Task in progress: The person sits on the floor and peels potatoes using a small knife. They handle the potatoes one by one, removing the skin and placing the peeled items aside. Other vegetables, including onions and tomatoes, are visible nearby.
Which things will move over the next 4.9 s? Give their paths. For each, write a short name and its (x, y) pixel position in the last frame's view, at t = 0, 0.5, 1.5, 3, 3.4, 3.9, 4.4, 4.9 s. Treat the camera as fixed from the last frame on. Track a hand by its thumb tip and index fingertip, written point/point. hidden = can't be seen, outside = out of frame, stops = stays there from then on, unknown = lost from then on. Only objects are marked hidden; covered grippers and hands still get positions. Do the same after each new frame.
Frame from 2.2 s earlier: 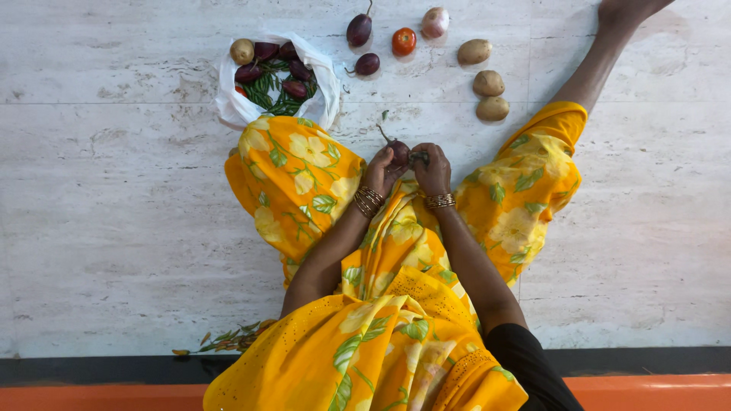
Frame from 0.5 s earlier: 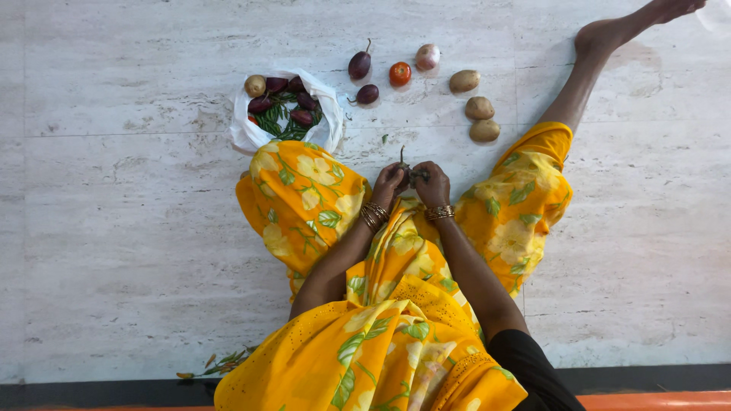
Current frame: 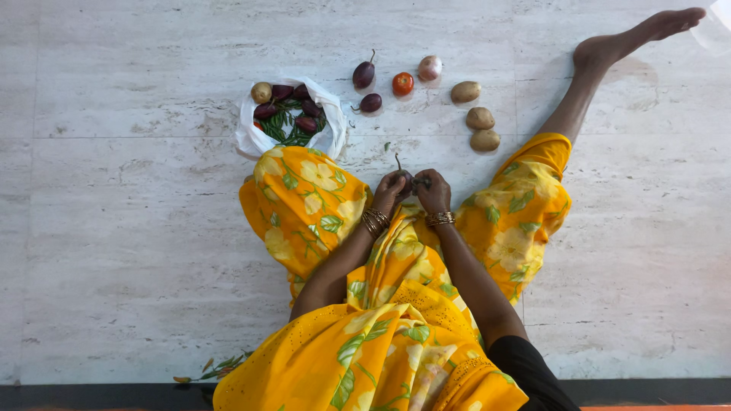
small purple eggplant with long stem: (403, 182) (403, 182) (406, 185) (372, 75) (377, 80) stops
small dark green wad: (421, 183) (420, 184) (424, 182) (425, 161) (426, 159) (424, 160) (423, 166) (432, 163)
red tomato: (402, 83) (402, 83) (402, 83) (413, 77) (426, 91) stops
plump dark purple eggplant: (363, 74) (363, 74) (363, 74) (363, 74) (363, 74) (362, 57) (367, 67) (367, 67)
left hand: (402, 176)/(403, 171) (405, 177)/(405, 173) (408, 183)/(405, 173) (419, 89)/(410, 57) (419, 69)/(403, 47) (386, 59)/(372, 37) (432, 278)/(489, 273) (357, 199)/(363, 184)
right hand: (421, 181)/(420, 175) (420, 184)/(420, 178) (424, 182)/(424, 177) (425, 163)/(422, 154) stops

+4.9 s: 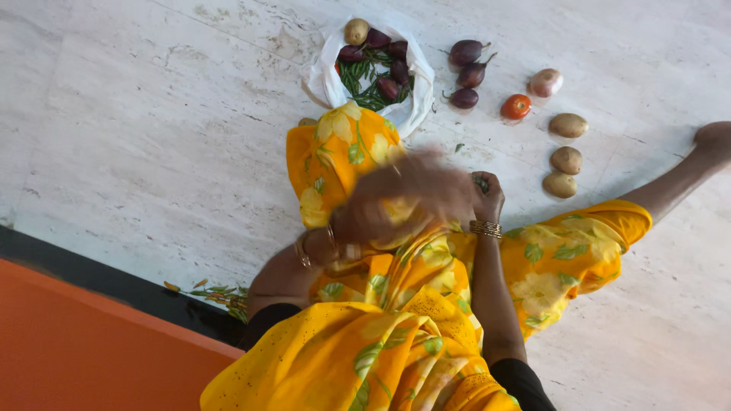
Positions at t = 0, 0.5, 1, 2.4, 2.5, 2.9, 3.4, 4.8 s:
small dark green wad: (481, 184) (475, 187) (481, 192) (482, 198) (480, 199) (481, 197) (476, 199) (478, 193)
light brown potato: (307, 122) (299, 130) (223, 170) (459, 189) (460, 187) (458, 188) (459, 189) (465, 186)
left hand: (417, 233)/(431, 220) (298, 128)/(294, 119) (195, 148)/(208, 134) (456, 167)/(460, 177) (456, 165)/(459, 174) (458, 169)/(458, 175) (460, 166)/(464, 176) (464, 172)/(458, 163)
right hand: (472, 179)/(476, 174) (475, 186)/(476, 178) (479, 191)/(482, 183) (482, 199)/(486, 191) (481, 201)/(484, 192) (483, 198)/(485, 188) (470, 198)/(478, 190) (473, 192)/(484, 187)

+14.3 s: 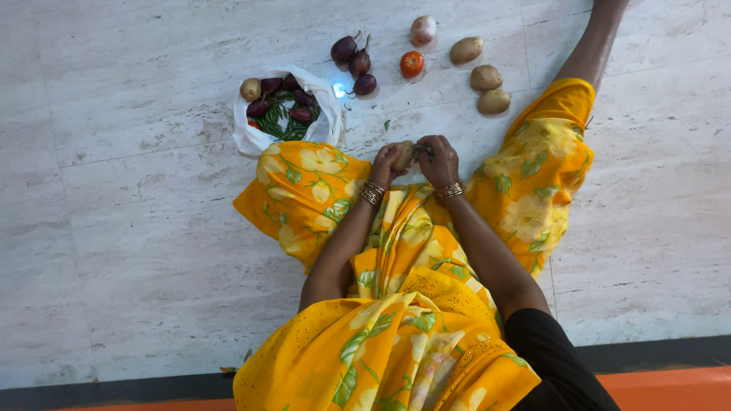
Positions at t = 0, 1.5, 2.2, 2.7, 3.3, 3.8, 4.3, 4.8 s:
small dark green wad: (421, 150) (424, 150) (412, 155) (416, 153) (418, 148) (421, 146) (417, 136) (417, 134)
light brown potato: (403, 155) (407, 156) (398, 155) (405, 144) (404, 139) (407, 136) (401, 132) (400, 129)
left hand: (398, 146)/(400, 144) (402, 149)/(412, 148) (390, 148)/(397, 146) (401, 141)/(407, 140) (394, 133)/(403, 132) (394, 130)/(401, 127) (389, 120)/(401, 119) (389, 118)/(400, 116)
right hand: (422, 150)/(421, 142) (425, 151)/(422, 143) (407, 159)/(409, 150) (416, 155)/(415, 147) (417, 148)/(417, 141) (418, 148)/(419, 139) (415, 137)/(417, 129) (415, 135)/(416, 128)

